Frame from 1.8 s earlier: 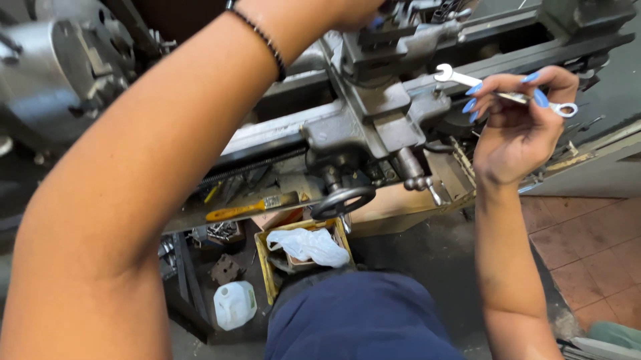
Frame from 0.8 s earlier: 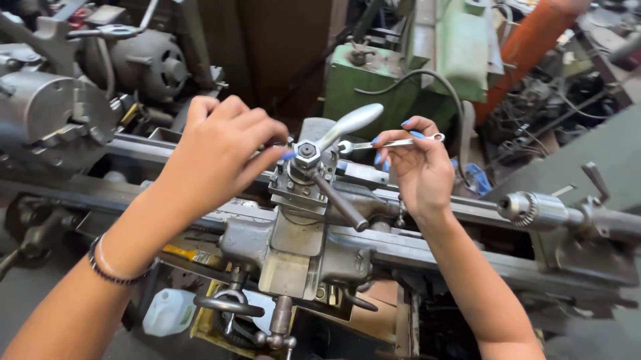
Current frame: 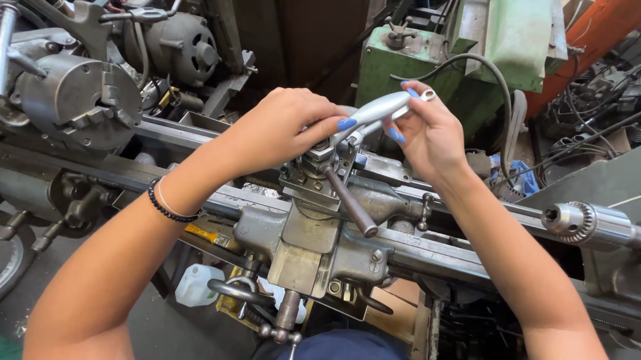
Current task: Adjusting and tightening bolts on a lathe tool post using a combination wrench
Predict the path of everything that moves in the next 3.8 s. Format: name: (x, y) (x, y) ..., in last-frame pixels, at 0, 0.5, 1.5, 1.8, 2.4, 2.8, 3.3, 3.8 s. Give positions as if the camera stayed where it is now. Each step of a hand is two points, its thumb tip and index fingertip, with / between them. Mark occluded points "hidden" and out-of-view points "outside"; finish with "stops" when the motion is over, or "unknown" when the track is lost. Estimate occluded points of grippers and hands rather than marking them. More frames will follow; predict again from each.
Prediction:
small silver combination wrench: (393, 116) (380, 112) (390, 180) (386, 182) (474, 173) (378, 158) (401, 129) (436, 143)
left hand: (342, 124)/(359, 122) (342, 124)/(354, 120) (352, 120)/(366, 119) (357, 125)/(368, 118) (273, 114)/(301, 110) (278, 145)/(295, 130) (278, 126)/(294, 115) (325, 120)/(345, 117)
right hand: (410, 98)/(406, 88) (398, 81)/(387, 75) (397, 197)/(377, 190) (390, 199)/(375, 178) (455, 164)/(441, 162) (360, 167)/(357, 150) (396, 135)/(394, 141) (452, 149)/(437, 143)

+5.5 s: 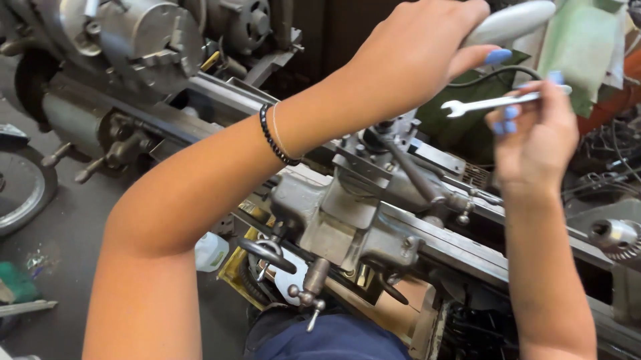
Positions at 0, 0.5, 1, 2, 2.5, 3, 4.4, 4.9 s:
small silver combination wrench: (506, 100) (538, 44) (254, 62) (397, 79) (529, 87) (445, 82) (462, 108) (470, 103)
hex ring wrench with thick rounded handle: (491, 28) (260, 31) (185, 96) (225, 108) (240, 112) stops
left hand: (494, 60)/(463, 44) (279, 54)/(284, 61) (198, 114)/(204, 113) (250, 110)/(243, 80) (385, 102)/(404, 95) (427, 111)/(427, 106) (425, 129)/(412, 124) (422, 131)/(415, 124)
right hand: (547, 79)/(529, 90) (556, 93)/(547, 75) (272, 66)/(269, 58) (407, 93)/(424, 83) (554, 63)/(539, 67) (451, 60)/(445, 74) (481, 97)/(467, 103) (483, 98)/(484, 97)

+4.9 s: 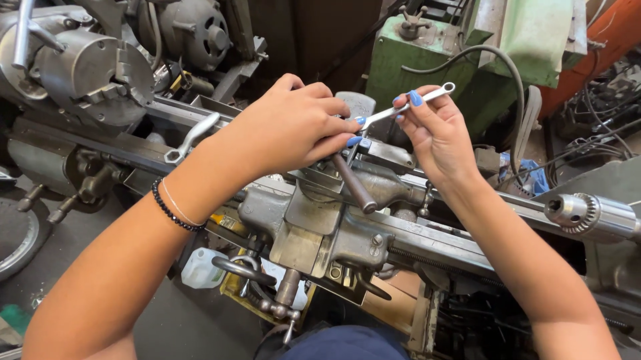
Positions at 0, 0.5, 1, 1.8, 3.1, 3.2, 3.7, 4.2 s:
small silver combination wrench: (404, 107) (409, 113) (398, 102) (395, 99) hidden hidden hidden (417, 93)
left hand: (352, 144)/(348, 137) (350, 144)/(347, 137) (351, 146)/(343, 139) (353, 143)/(348, 136) (364, 153)/(356, 123) (365, 152)/(354, 121) (353, 148)/(364, 124) (351, 121)/(350, 119)
right hand: (415, 100)/(416, 99) (423, 104)/(418, 107) (423, 74)/(416, 87) (420, 67)/(411, 82) (263, 75)/(289, 79) (261, 76)/(288, 80) (281, 26)/(289, 51) (460, 51)/(450, 52)

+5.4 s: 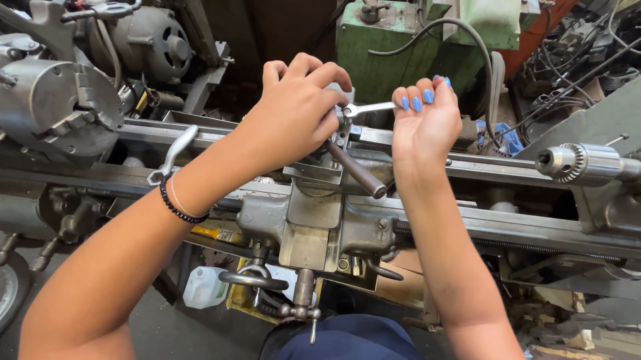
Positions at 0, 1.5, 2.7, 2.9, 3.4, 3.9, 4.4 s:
small silver combination wrench: (395, 105) (394, 17) (407, 105) (400, 106) (392, 136) (392, 147) (370, 149)
left hand: (332, 111)/(338, 113) (320, 104)/(312, 90) (337, 81)/(345, 81) (340, 97)/(349, 97) (346, 100)/(357, 99) stops
right hand: (433, 82)/(436, 86) outside (474, 79)/(462, 93) (460, 90)/(449, 104) (448, 149)/(428, 153) (428, 162)/(411, 148) (395, 184)/(390, 168)

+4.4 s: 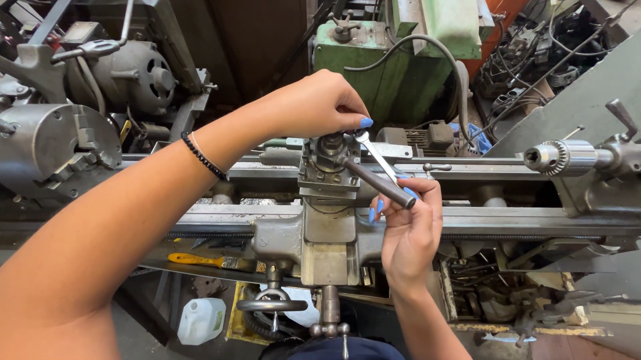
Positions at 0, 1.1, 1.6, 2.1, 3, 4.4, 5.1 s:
small silver combination wrench: (385, 166) (383, 168) (400, 158) (403, 125) (364, 97) (425, 63) (404, 160)
left hand: (362, 124)/(368, 125) (371, 122)/(344, 132) (367, 125)/(367, 130) (360, 119)/(346, 132) (364, 108)/(325, 133) (347, 138)/(341, 128) (370, 124)/(362, 133)
right hand: (413, 196)/(405, 182) (407, 200)/(408, 194) (434, 165)/(434, 159) (426, 106)/(422, 119) (372, 52)/(369, 81) (467, 38)/(447, 55) (436, 173)/(427, 174)

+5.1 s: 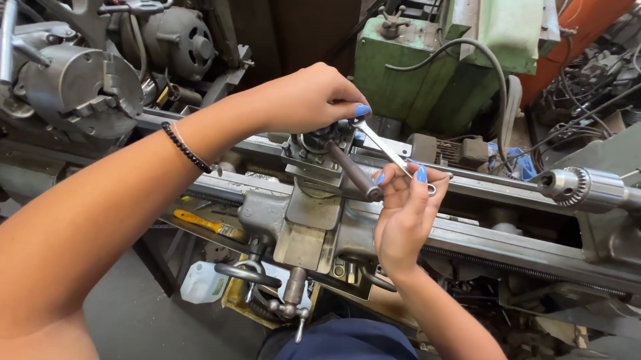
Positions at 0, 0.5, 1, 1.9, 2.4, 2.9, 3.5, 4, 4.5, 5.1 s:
small silver combination wrench: (393, 155) (397, 149) (399, 144) (405, 140) (405, 141) (406, 139) (409, 139) (404, 142) (402, 143) (401, 130)
left hand: (363, 111)/(357, 121) (364, 107)/(348, 121) (342, 81)/(352, 81) (316, 82)/(342, 93) (271, 78)/(312, 78) (310, 128)/(321, 103) (321, 132)/(323, 106) (315, 134)/(314, 112) stops
right hand: (422, 174)/(414, 175) (428, 163)/(420, 163) (433, 155)/(425, 153) (440, 150)/(431, 150) (437, 154)/(430, 153) (445, 146)/(434, 143) (451, 144)/(439, 143) (444, 146)/(433, 146) (444, 145)/(431, 145) (465, 113)/(432, 128)

